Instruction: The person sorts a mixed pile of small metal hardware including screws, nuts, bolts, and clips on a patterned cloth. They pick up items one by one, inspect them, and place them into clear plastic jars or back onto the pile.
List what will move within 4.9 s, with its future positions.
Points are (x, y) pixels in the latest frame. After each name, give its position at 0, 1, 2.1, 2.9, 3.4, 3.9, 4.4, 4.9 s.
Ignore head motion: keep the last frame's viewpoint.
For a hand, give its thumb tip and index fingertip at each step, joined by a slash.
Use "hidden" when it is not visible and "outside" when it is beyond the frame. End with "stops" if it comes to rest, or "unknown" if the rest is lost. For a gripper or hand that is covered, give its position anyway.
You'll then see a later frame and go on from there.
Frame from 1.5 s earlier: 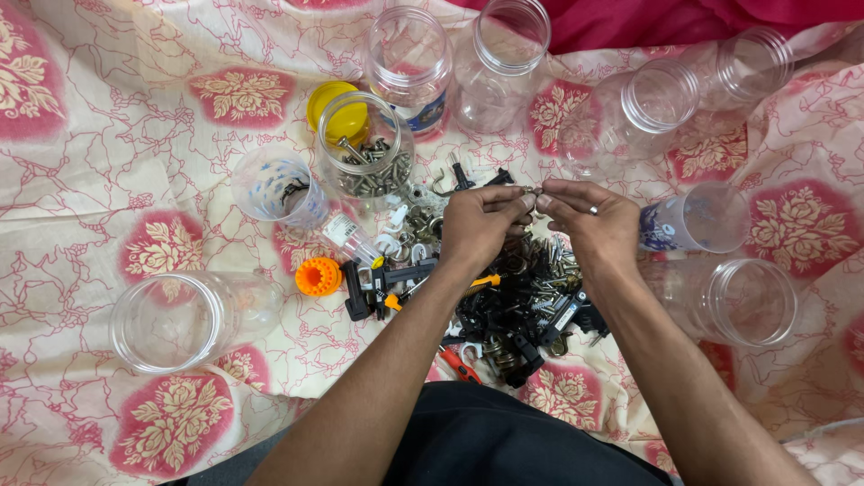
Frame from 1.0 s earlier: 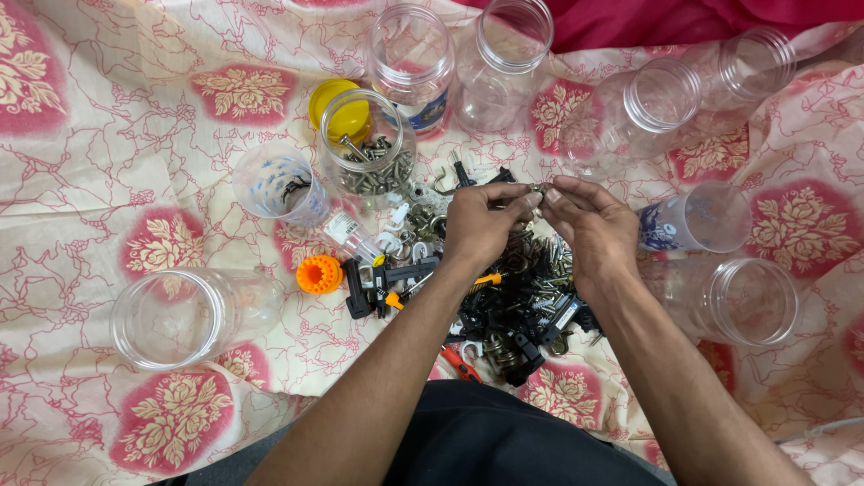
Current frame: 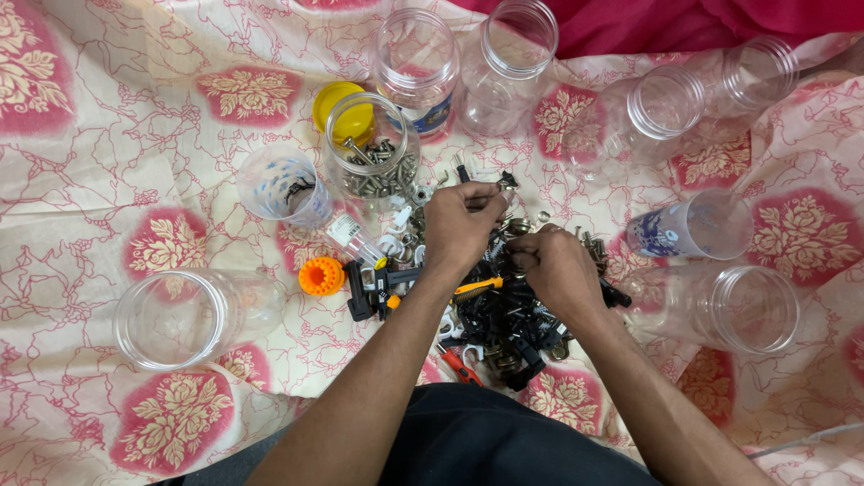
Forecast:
silver bolt: (505, 193) (513, 185) (600, 154) (609, 161) (602, 166) (623, 166) (624, 175) (577, 172)
silver bolt: hidden (533, 214) (612, 154) (623, 163) (616, 167) (639, 168) (637, 179) (591, 174)
left hand: (509, 194)/(502, 196) (514, 197)/(502, 189) (595, 170)/(589, 148) (605, 181)/(605, 151) (605, 188)/(598, 157) (616, 186)/(628, 156) (619, 196)/(623, 160) (580, 185)/(574, 158)
right hand: (522, 258)/(513, 243) (534, 219)/(540, 213) (622, 173)/(616, 128) (637, 181)/(626, 139) (632, 183)/(619, 151) (664, 172)/(660, 139) (649, 184)/(650, 157) (599, 197)/(597, 157)

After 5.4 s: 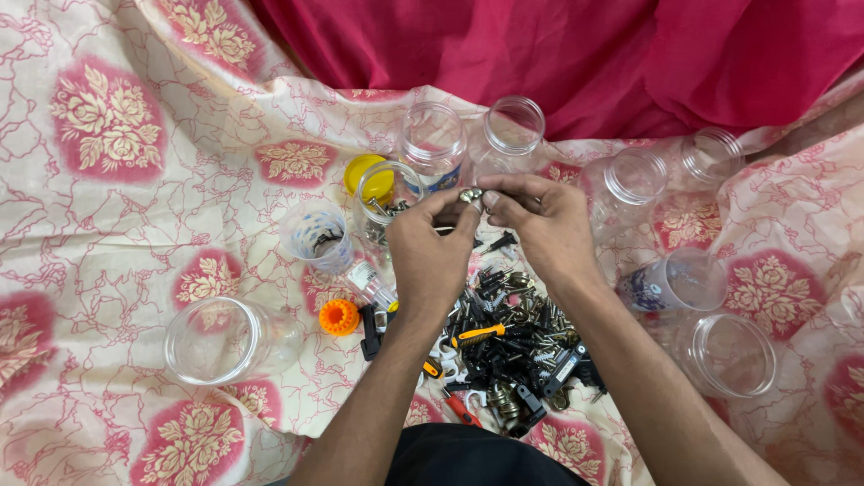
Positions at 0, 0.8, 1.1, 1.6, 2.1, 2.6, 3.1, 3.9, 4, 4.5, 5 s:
silver bolt: (468, 196) (383, 206) hidden hidden hidden hidden hidden hidden hidden hidden hidden
silver bolt: (478, 196) (398, 192) hidden hidden hidden hidden hidden hidden hidden hidden hidden
left hand: (474, 208)/(471, 188) (395, 198)/(383, 176) (398, 198)/(384, 181) (495, 240)/(494, 221) (518, 307)/(514, 277) (504, 281)/(511, 273) (495, 256)/(504, 248) (495, 270)/(508, 263) (501, 273)/(511, 267) (493, 303)/(499, 291) (489, 295)/(487, 288)
right hand: (492, 200)/(482, 182) (409, 197)/(396, 175) (415, 201)/(405, 177) (528, 240)/(521, 222) (536, 311)/(544, 273) (546, 302)/(546, 288) (561, 289)/(557, 273) (535, 293)/(533, 283) (524, 294)/(526, 278) (533, 293)/(534, 286) (548, 284)/(548, 277)

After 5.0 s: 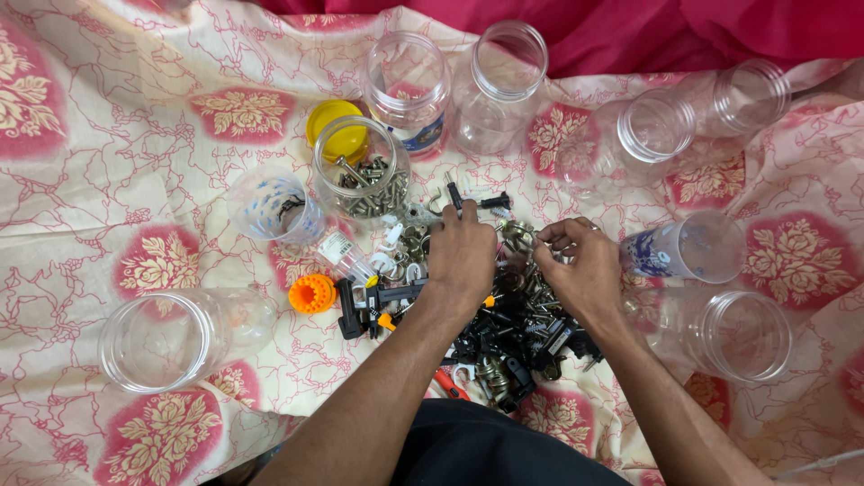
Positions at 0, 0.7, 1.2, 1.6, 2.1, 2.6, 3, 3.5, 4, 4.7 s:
silver hex bolt: hidden hidden (574, 193) (571, 166) (587, 180) (584, 180) (595, 171) (612, 166) (584, 169) (387, 123)
silver hex bolt: hidden hidden hidden (615, 176) (612, 184) (605, 190) (606, 176) (610, 181) (603, 170) (426, 123)
left hand: (476, 259)/(475, 250) (501, 264)/(501, 257) (585, 203)/(588, 180) (565, 180)/(587, 126) (579, 198)/(598, 160) (573, 198)/(581, 142) (577, 196)/(589, 135) (604, 184)/(607, 124) (573, 191)/(586, 146) (400, 137)/(380, 111)
right hand: (543, 248)/(545, 239) (556, 245)/(554, 216) (588, 213)/(586, 186) (606, 200)/(614, 154) (607, 204)/(619, 181) (615, 205)/(618, 178) (611, 199)/(615, 170) (613, 196)/(611, 168) (619, 194)/(608, 171) (429, 143)/(425, 116)

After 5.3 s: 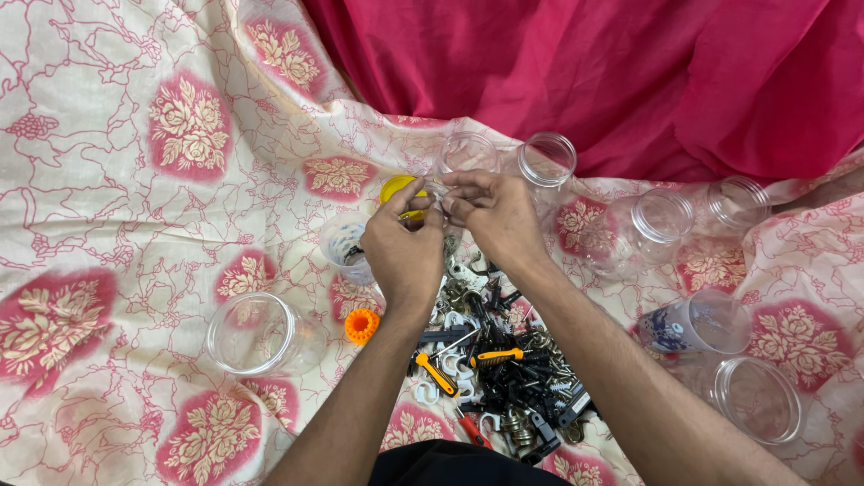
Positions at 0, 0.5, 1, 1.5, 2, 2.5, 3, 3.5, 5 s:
left hand: (434, 208)/(422, 177) (516, 248)/(510, 217) (549, 324)/(528, 277) (539, 323)/(543, 311) (575, 345)/(582, 346) (576, 354)/(578, 353) (573, 355)/(580, 336) (559, 352)/(568, 324) (576, 334)/(573, 325)
right hand: (447, 202)/(441, 181) (527, 240)/(519, 225) (629, 332)/(631, 303) (619, 361)/(616, 344) (634, 354)/(620, 329) (615, 362)/(613, 338) (615, 354)/(606, 333) (601, 339)/(606, 324) (590, 328)/(597, 318)

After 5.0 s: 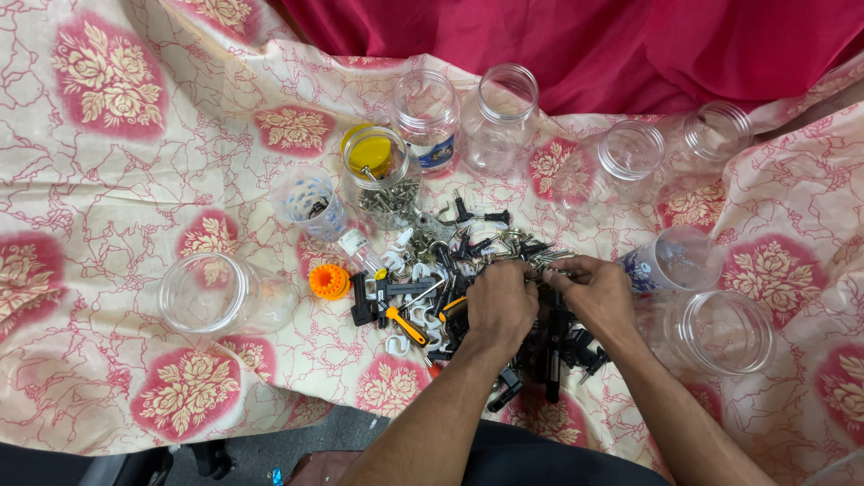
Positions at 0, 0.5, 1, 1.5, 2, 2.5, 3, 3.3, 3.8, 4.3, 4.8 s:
small silver screw: hidden hidden hidden (474, 245) (471, 233) (469, 240) (480, 233) (479, 236) (470, 234) (462, 236) (474, 225)
small silver screw: hidden hidden hidden (498, 251) (490, 243) (492, 234) (494, 230) (488, 232) (478, 232) (481, 233) (486, 223)
left hand: (531, 285)/(529, 275) (533, 258)/(530, 259) (512, 251)/(510, 246) (477, 246)/(478, 229) (467, 240)/(478, 218) (467, 249)/(462, 223) (479, 240)/(479, 226) (477, 245)/(476, 233) (466, 241)/(466, 225) (461, 246)/(464, 228) (474, 233)/(470, 221)
right hand: (549, 278)/(558, 267) (563, 261)/(554, 240) (527, 256)/(515, 244) (505, 258)/(500, 244) (494, 254)/(495, 239) (507, 243)/(503, 230) (496, 240)/(499, 221) (488, 241)/(493, 224) (479, 244)/(473, 228) (481, 245)/(483, 230) (491, 233)/(496, 215)

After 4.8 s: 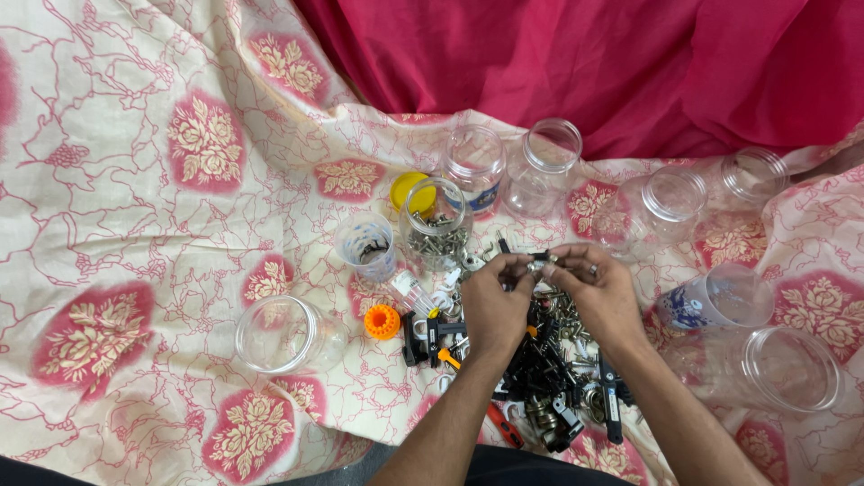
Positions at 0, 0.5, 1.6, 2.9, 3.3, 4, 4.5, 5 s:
small silver screw: (533, 267) (497, 206) hidden hidden hidden hidden hidden hidden
small silver screw: (544, 265) (527, 201) hidden hidden hidden hidden hidden hidden
left hand: (535, 274)/(528, 263) (510, 208)/(495, 189) (421, 211)/(424, 178) (528, 323)/(528, 315) (523, 341)/(533, 320) (527, 344)/(531, 333) (542, 324)/(542, 315) (539, 322)/(541, 308)
right hand: (549, 274)/(553, 256) (525, 210)/(526, 189) (440, 214)/(427, 196) (558, 322)/(540, 297) (563, 326)/(549, 304) (592, 330)/(588, 287) (597, 319)/(589, 300) (626, 336)/(592, 320)

